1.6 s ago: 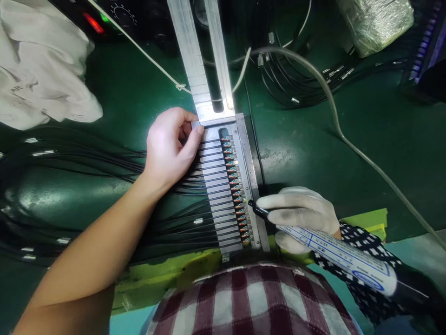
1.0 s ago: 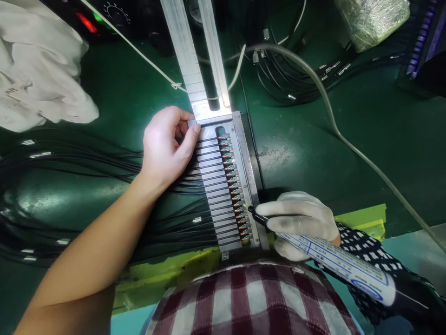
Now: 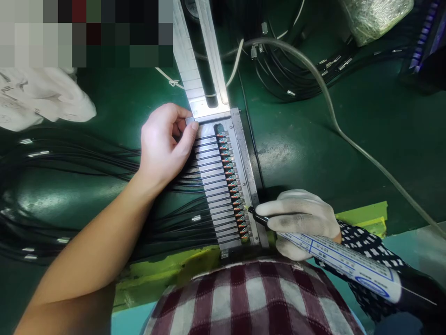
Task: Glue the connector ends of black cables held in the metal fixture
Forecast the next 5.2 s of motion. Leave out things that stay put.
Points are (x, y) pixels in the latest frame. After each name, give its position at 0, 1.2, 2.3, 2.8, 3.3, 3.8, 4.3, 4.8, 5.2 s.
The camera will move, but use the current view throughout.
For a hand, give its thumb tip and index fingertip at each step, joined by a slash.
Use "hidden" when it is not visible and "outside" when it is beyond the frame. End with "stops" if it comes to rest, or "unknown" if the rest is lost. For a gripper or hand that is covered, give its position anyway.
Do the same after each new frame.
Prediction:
glue dispenser syringe: (348, 263) (345, 271) (346, 267) (347, 282) (350, 283) (350, 282) (348, 278) (349, 291) (350, 291)
right hand: (273, 231)/(271, 229) (274, 237)/(272, 234) (274, 236)/(271, 231) (278, 244)/(274, 243) (280, 248)/(275, 246) (280, 250)/(275, 245) (278, 243)/(273, 241) (279, 255)/(277, 253) (280, 254)/(275, 251)

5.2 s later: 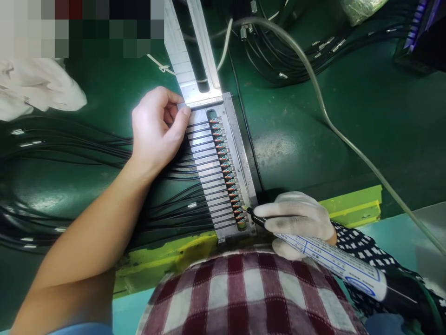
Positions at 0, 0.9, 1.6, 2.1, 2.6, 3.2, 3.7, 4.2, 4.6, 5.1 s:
glue dispenser syringe: (340, 263) (341, 260) (352, 273) (342, 271) (344, 274) (343, 273) (343, 270) (342, 271) (348, 283) (345, 282)
right hand: (274, 235)/(269, 231) (274, 230)/(269, 230) (279, 241)/(274, 236) (273, 240)/(270, 236) (275, 243)/(271, 240) (275, 243)/(271, 239) (274, 243)/(271, 237) (273, 240)/(271, 235) (277, 252)/(274, 245) (275, 249)/(272, 243)

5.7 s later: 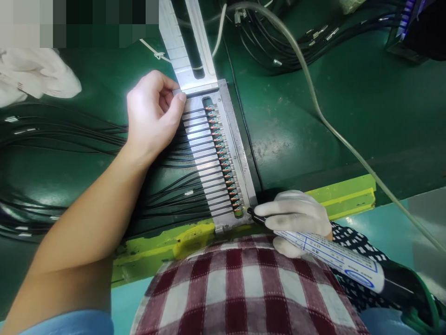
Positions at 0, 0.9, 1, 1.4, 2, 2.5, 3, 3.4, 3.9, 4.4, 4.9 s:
glue dispenser syringe: (340, 259) (340, 260) (348, 270) (339, 269) (340, 270) (343, 272) (340, 269) (341, 268) (343, 271) hidden outside
tape-wrapped tube sleeve: (352, 5) (352, 5) (352, 5) (352, 5) (352, 5) (352, 5) (352, 5) (352, 5) (352, 5) (352, 5) outside
left hand: (189, 97)/(179, 95) (187, 99)/(179, 95) (187, 98)/(179, 95) (185, 98)/(179, 95) (185, 99)/(179, 96) (185, 99)/(178, 95) (186, 99)/(180, 96) (183, 99)/(179, 95) (194, 92)/(177, 93) (188, 95)/(180, 86) outside
right hand: (273, 235)/(268, 229) (273, 234)/(271, 225) (278, 240)/(273, 231) (269, 239)/(268, 231) (271, 242)/(269, 232) (273, 246)/(269, 235) (272, 241)/(269, 232) (271, 242)/(268, 229) (271, 242)/(269, 234) (364, 213)/(343, 198) outside

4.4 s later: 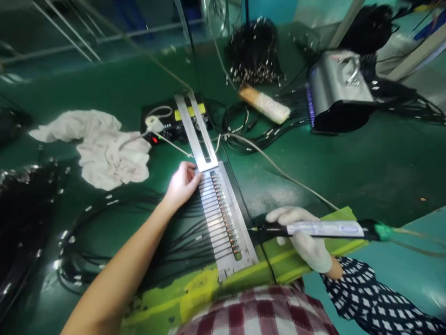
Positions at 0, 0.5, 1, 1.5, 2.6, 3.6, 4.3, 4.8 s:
glue dispenser syringe: (324, 229) (354, 162) (365, 164) (322, 177) (275, 167) (249, 113) stops
tape-wrapped tube sleeve: (266, 105) (280, 98) (264, 102) (192, 195) (214, 200) hidden (273, 149) (273, 149)
metal fixture with black cables: (224, 219) (224, 219) (224, 219) (224, 219) (224, 219) (227, 215) (193, 251) (227, 219)
left hand: (201, 174)/(197, 169) (275, 116)/(288, 106) (266, 120)/(251, 90) (170, 201)/(167, 196) (192, 216)/(187, 209) (186, 209)/(188, 210) (187, 211)/(188, 211) (211, 295)/(218, 265)
right hand: (294, 228)/(282, 221) (379, 145)/(350, 148) (395, 150)/(365, 150) (334, 170)/(301, 173) (272, 181)/(252, 161) (180, 116)/(179, 109) (199, 262)/(207, 245) (259, 239)/(250, 234)

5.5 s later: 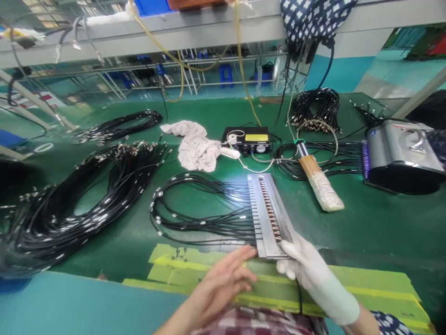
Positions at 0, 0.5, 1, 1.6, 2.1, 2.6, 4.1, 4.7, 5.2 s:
metal fixture with black cables: (270, 216) (286, 218) outside outside outside stops
silver UV curing lamp: (404, 156) (404, 156) (404, 156) (404, 156) (404, 156) outside outside outside outside
right hand: (282, 241)/(277, 232) (322, 248)/(308, 228) outside outside outside outside outside (360, 180)/(388, 174) unknown

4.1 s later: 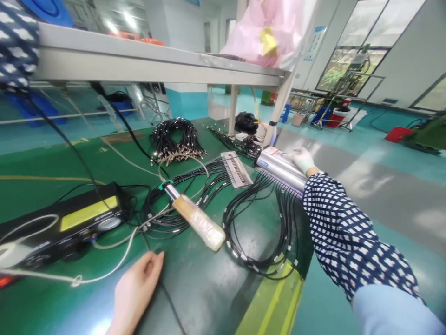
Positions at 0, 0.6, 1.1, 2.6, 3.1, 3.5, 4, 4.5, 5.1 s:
metal fixture with black cables: (236, 169) (235, 168) hidden hidden (201, 319) outside outside outside outside
silver UV curing lamp: (284, 169) (287, 181) stops
left hand: (163, 255)/(153, 272) (163, 253)/(153, 270) (166, 253)/(157, 268) (151, 248)/(171, 222) unknown
right hand: (288, 154)/(291, 151) (230, 186)/(241, 172) unknown

